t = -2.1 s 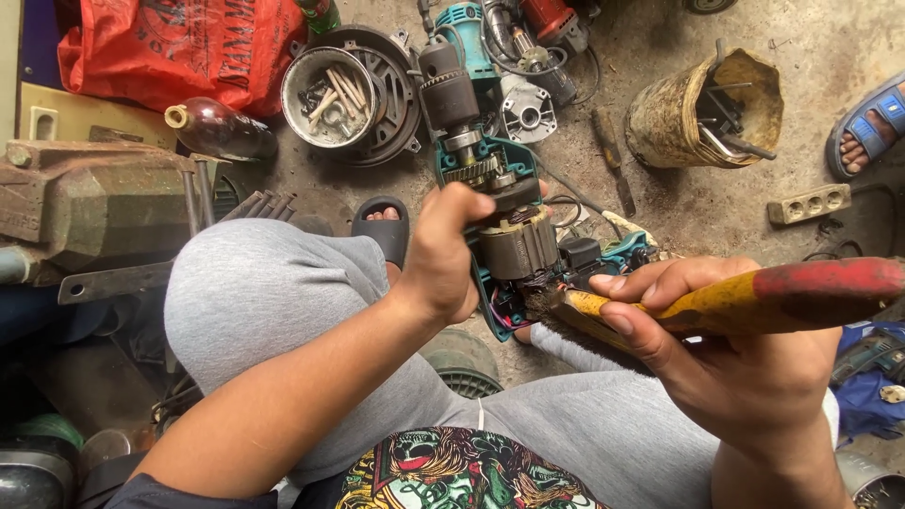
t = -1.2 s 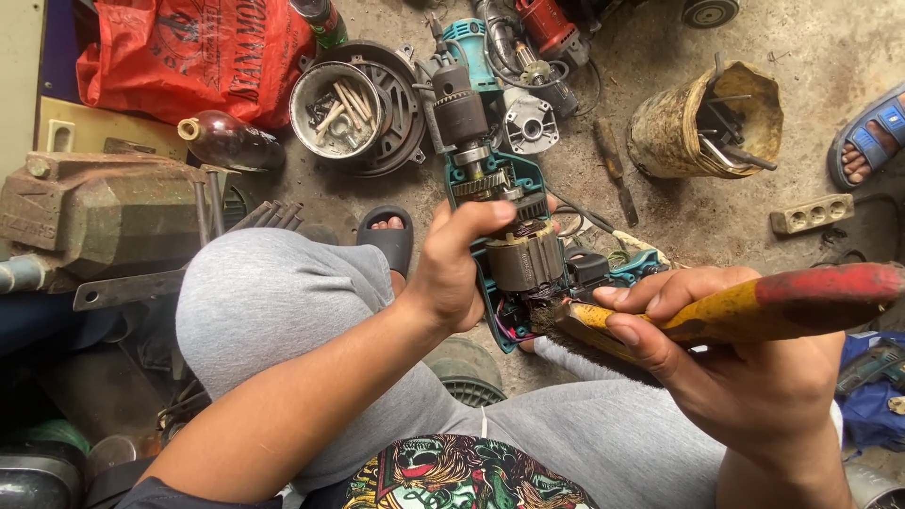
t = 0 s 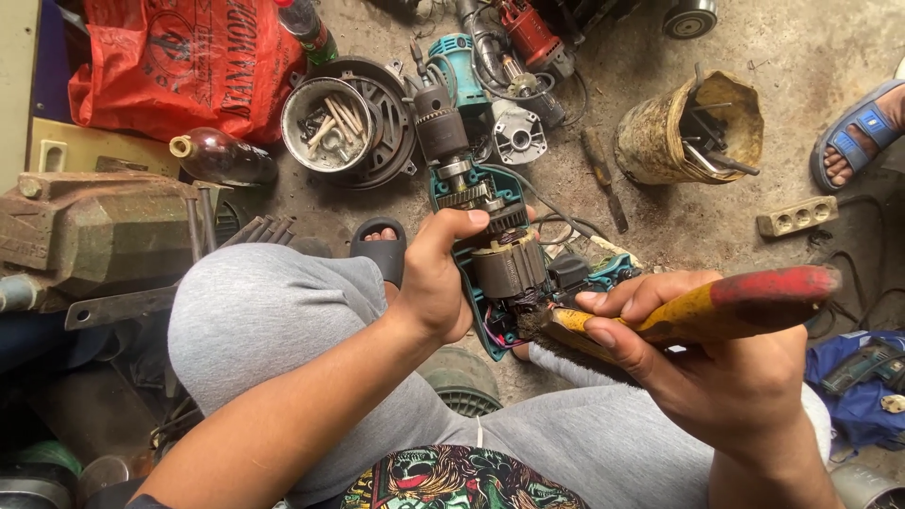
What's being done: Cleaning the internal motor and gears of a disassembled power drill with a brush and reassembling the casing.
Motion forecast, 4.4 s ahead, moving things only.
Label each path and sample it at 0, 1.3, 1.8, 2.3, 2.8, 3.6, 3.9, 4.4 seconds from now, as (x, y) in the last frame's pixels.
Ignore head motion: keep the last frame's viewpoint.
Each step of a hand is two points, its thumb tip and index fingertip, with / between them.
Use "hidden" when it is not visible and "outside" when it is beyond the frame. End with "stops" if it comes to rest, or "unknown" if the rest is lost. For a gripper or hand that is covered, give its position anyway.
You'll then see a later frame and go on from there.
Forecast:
opened teal power drill with exposed motor: (508, 264) (504, 264) (514, 288) (520, 296) (533, 312) (531, 310) (531, 309) (526, 305)
yellow brush with red handle tip: (676, 317) (766, 320) (771, 335) (718, 371) (706, 331) (693, 305) (669, 339) (691, 335)
left hand: (472, 220)/(522, 209) (489, 222)/(510, 196) (482, 227)/(538, 217) (491, 223)/(545, 230) (526, 248)/(538, 256) (526, 240)/(543, 248) (534, 241)/(540, 256) (525, 229)/(537, 248)
right hand: (597, 338)/(632, 317) (720, 335)/(771, 315) (690, 320)/(716, 314) (631, 342)/(664, 349) (638, 311)/(676, 303) (634, 303)/(673, 292) (613, 355)/(619, 333) (620, 330)/(636, 327)

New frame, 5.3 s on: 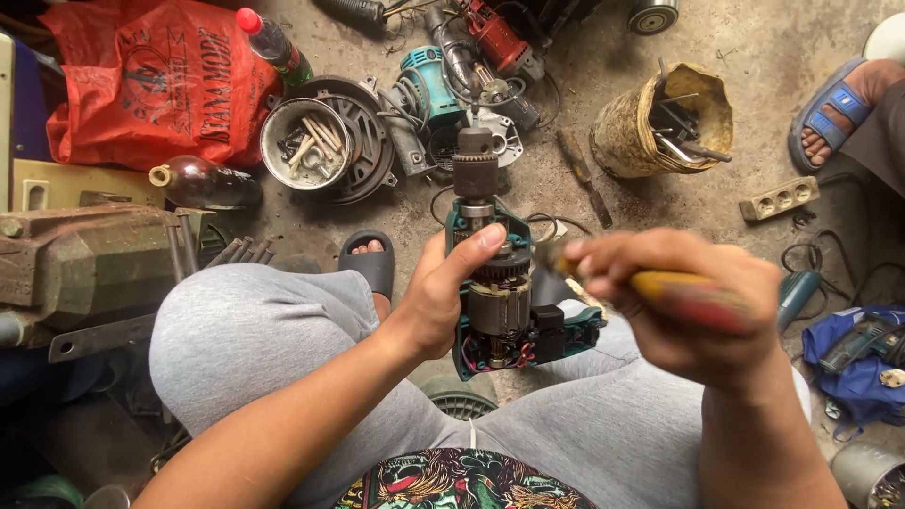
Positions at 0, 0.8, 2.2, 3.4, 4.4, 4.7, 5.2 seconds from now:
opened teal power drill with exposed motor: (499, 301) (472, 268) (449, 258) (469, 253) (465, 257) (462, 260) (467, 271)
yellow brush with red handle tip: (636, 280) (637, 264) (535, 218) (557, 205) (548, 214) (544, 217) (560, 219)
left hand: (489, 235)/(502, 250) (402, 187)/(483, 185) (365, 194)/(434, 193) (405, 214)/(468, 185) (468, 264)/(467, 199) (467, 265)/(467, 197) (472, 294)/(465, 202)
right hand: (588, 292)/(612, 276) (589, 310)/(612, 259) (516, 311)/(500, 248) (535, 287)/(531, 259) (527, 291)/(522, 267) (525, 295)/(519, 267) (533, 301)/(537, 270)

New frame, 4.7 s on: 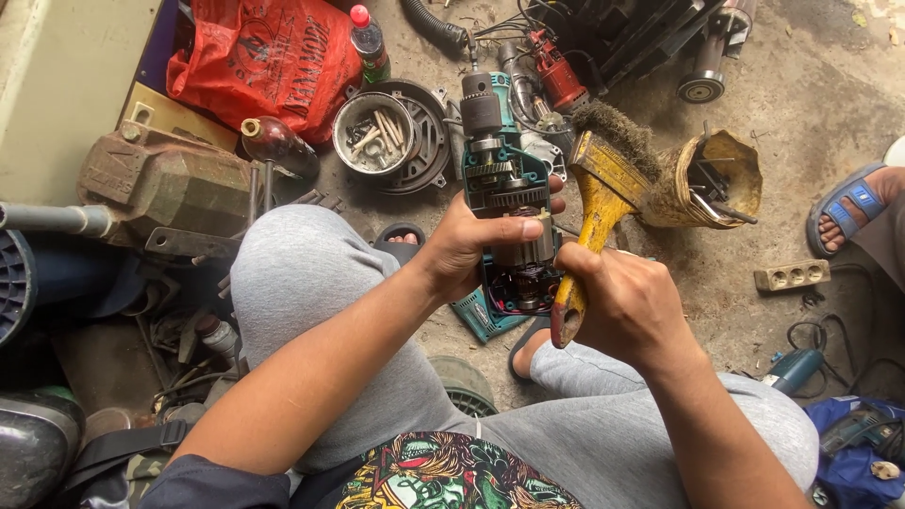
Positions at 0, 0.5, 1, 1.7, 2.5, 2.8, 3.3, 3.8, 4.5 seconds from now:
opened teal power drill with exposed motor: (520, 238) (526, 246) (529, 256) (531, 264) (526, 273) (527, 277) (528, 278) stops
yellow brush with red handle tip: (597, 219) (613, 222) (695, 194) (635, 226) (625, 233) (621, 231) (622, 233) stops
left hand: (537, 232)/(544, 179) (543, 254)/(548, 178) (542, 278)/(559, 183) (485, 200)/(545, 174) (523, 247)/(546, 182) (515, 251)/(544, 183) (515, 256)/(549, 184) (514, 267)/(553, 190) (515, 268)/(553, 192)
right hand: (560, 290)/(567, 257) (566, 296)/(587, 260) (621, 273)/(683, 225) (608, 310)/(627, 248) (583, 318)/(617, 250) (582, 319)/(614, 251) (583, 322)/(612, 252) (582, 326)/(612, 257) (581, 329)/(609, 259)

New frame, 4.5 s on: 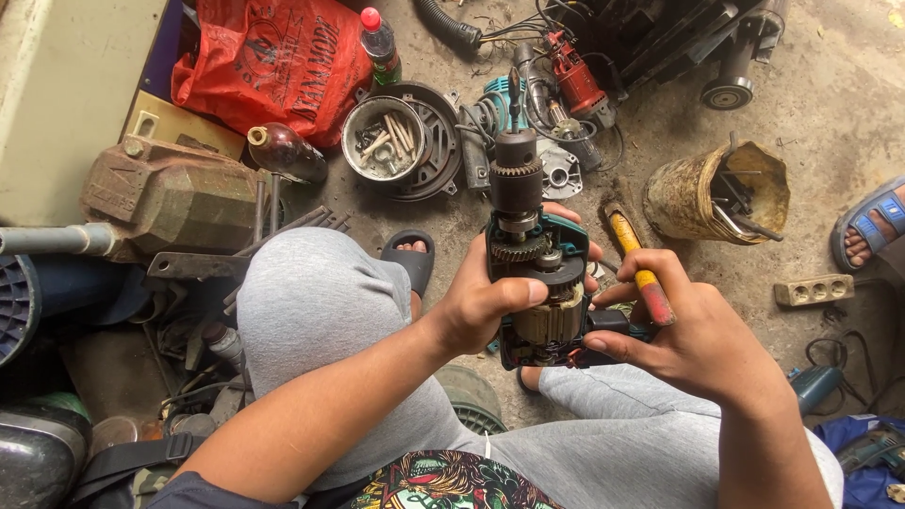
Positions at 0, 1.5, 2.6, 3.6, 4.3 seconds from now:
opened teal power drill with exposed motor: (546, 305) (544, 306) (542, 306) (523, 310) (524, 314)
yellow brush with red handle tip: (635, 257) (630, 262) (625, 260) (606, 271) (605, 274)
left hand: (531, 297)/(572, 213) (531, 296)/(570, 216) (539, 289)/(569, 214) (536, 286)/(550, 223) (543, 293)/(551, 224)
right hand: (596, 351)/(627, 279) (593, 353)/(622, 282) (588, 351)/(615, 277) (567, 347)/(593, 290) (563, 347)/(590, 291)

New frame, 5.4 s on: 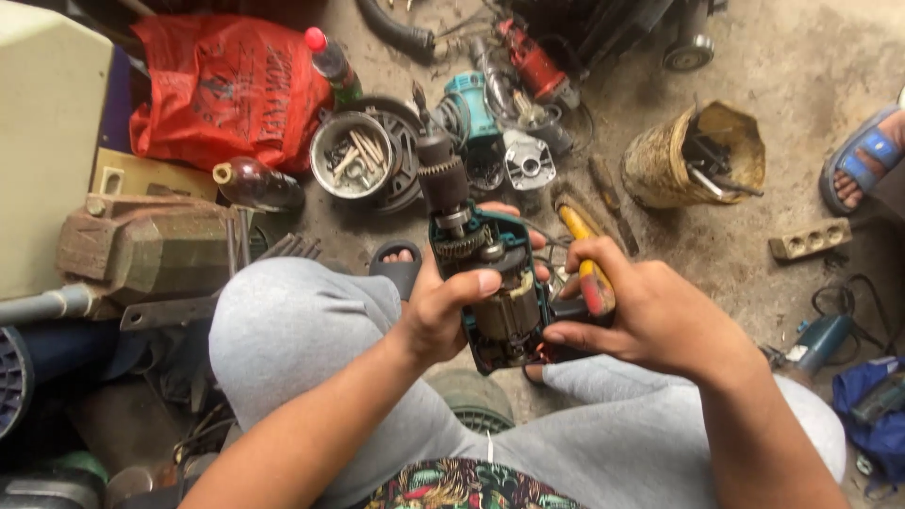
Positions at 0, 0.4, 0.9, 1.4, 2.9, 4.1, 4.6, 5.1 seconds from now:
opened teal power drill with exposed motor: (503, 304) (506, 301) (505, 299) (506, 303) (509, 303) (518, 265) (482, 258) (496, 205)
yellow brush with red handle tip: (585, 252) (587, 248) (584, 248) (585, 252) (591, 254) (605, 212) (636, 198) (749, 183)
left hand: (486, 281)/(508, 206) (481, 286)/(513, 207) (467, 275)/(512, 206) (484, 279)/(512, 207) (486, 287)/(519, 204) (496, 245)/(532, 212) (465, 228)/(502, 176) (489, 166)/(539, 136)
right hand: (558, 334)/(574, 254) (559, 340)/(573, 259) (556, 336)/(571, 259) (556, 338)/(570, 260) (556, 338)/(576, 262) (584, 292)/(607, 230) (598, 276)/(634, 218) (674, 265)/(740, 209)

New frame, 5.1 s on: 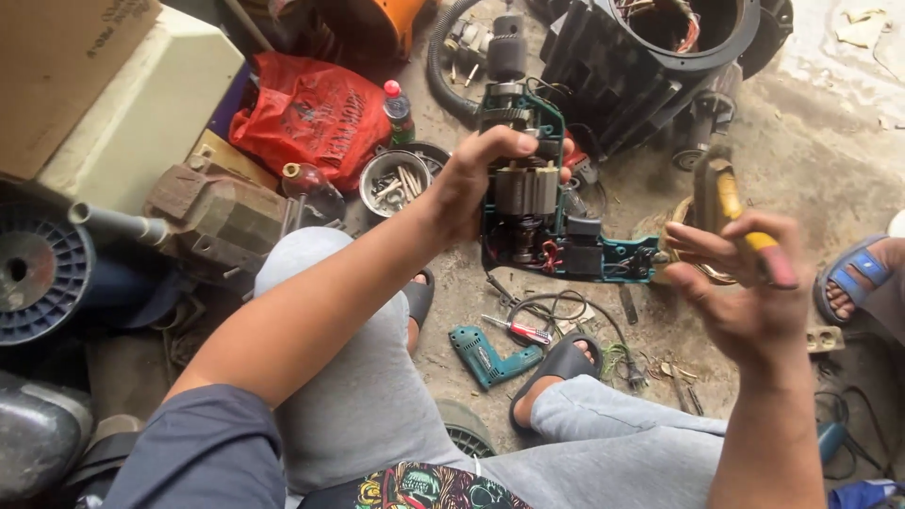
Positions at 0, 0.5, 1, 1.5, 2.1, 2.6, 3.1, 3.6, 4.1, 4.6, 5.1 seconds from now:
opened teal power drill with exposed motor: (525, 191) (520, 199) (518, 200) (516, 203) (472, 130) (467, 125) (470, 130) (475, 138) (477, 141) (495, 124) (503, 138)
yellow brush with red handle tip: (738, 212) (698, 239) (691, 239) (687, 235) (620, 301) (521, 285) (521, 294) hidden hidden hidden hidden
teal drill casing half: (488, 365) (488, 365) (488, 365) (488, 365) (488, 365) (488, 365) (488, 365) (488, 365) (488, 365) (489, 355) (489, 344)
left hand: (527, 148)/(569, 146) (517, 126)/(552, 141) (526, 146)/(561, 158) (518, 135)/(559, 158) (433, 70)/(471, 80) (425, 70)/(475, 80) (433, 67)/(478, 80) (429, 76)/(472, 90) (440, 73)/(476, 83) (464, 47)/(497, 54) (474, 54)/(510, 53)
right hand: (670, 280)/(730, 234) (616, 305)/(692, 263) (612, 314)/(677, 270) (617, 309)/(673, 263) (620, 276)/(632, 283) (544, 284)/(547, 267) (539, 302)/(539, 294) (532, 304)/(536, 297) (509, 324)/(512, 320) (477, 341)/(495, 329) (469, 349)/(491, 348)

